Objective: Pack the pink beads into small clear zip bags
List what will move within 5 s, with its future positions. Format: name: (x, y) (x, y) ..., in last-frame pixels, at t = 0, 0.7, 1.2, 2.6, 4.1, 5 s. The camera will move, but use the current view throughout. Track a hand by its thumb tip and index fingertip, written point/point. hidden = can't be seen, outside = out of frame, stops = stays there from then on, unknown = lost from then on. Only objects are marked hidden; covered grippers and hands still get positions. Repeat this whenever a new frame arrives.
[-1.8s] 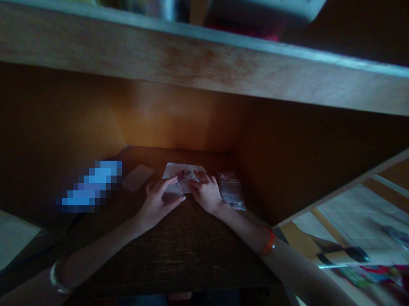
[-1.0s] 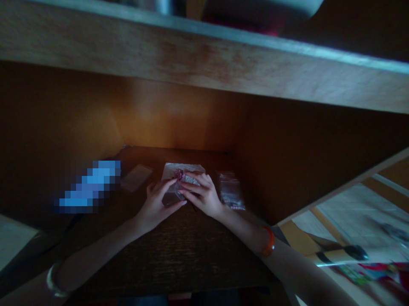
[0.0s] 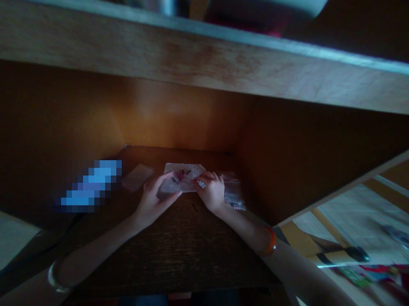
left hand: (178, 191)/(175, 176) (174, 184)/(170, 174) (177, 191)/(174, 177) (169, 183)/(164, 170) (175, 189)/(171, 176) (174, 190)/(171, 174)
right hand: (195, 180)/(195, 182) (194, 179)/(193, 178) (188, 179)/(186, 178) (178, 185)/(175, 182) (174, 174)/(173, 175) (182, 182)/(182, 183)

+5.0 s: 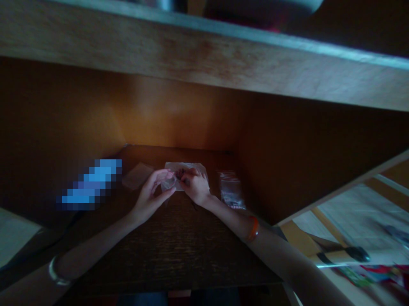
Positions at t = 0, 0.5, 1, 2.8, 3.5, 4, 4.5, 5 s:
small clear zip bag: (167, 184) (168, 184) (167, 184) (173, 190) (179, 191) stops
left hand: (174, 188)/(170, 173) (174, 188)/(171, 174) (174, 188)/(171, 173) (174, 186)/(170, 175) (169, 181)/(169, 181) stops
right hand: (182, 181)/(181, 182) (177, 172)/(175, 173) (181, 177)/(178, 176) unknown

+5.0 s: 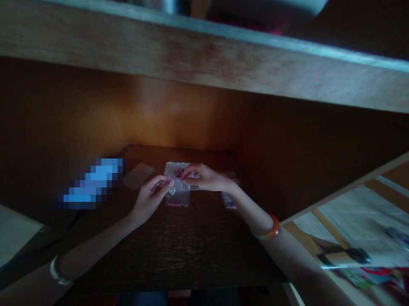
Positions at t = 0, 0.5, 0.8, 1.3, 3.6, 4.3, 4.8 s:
small clear zip bag: (178, 193) (176, 194) (177, 195) (177, 195) (241, 197) (241, 196) (237, 194)
small clear zip bag: (139, 176) (139, 176) (139, 176) (139, 176) (139, 176) (139, 176) (145, 170)
pink beads: (175, 204) (173, 205) (174, 205) (173, 205) (235, 210) stops
left hand: (172, 183)/(173, 183) (171, 184)/(173, 184) (173, 185)/(175, 184) (173, 185)/(174, 185) (234, 181)/(233, 183) (189, 168)/(190, 167) unknown

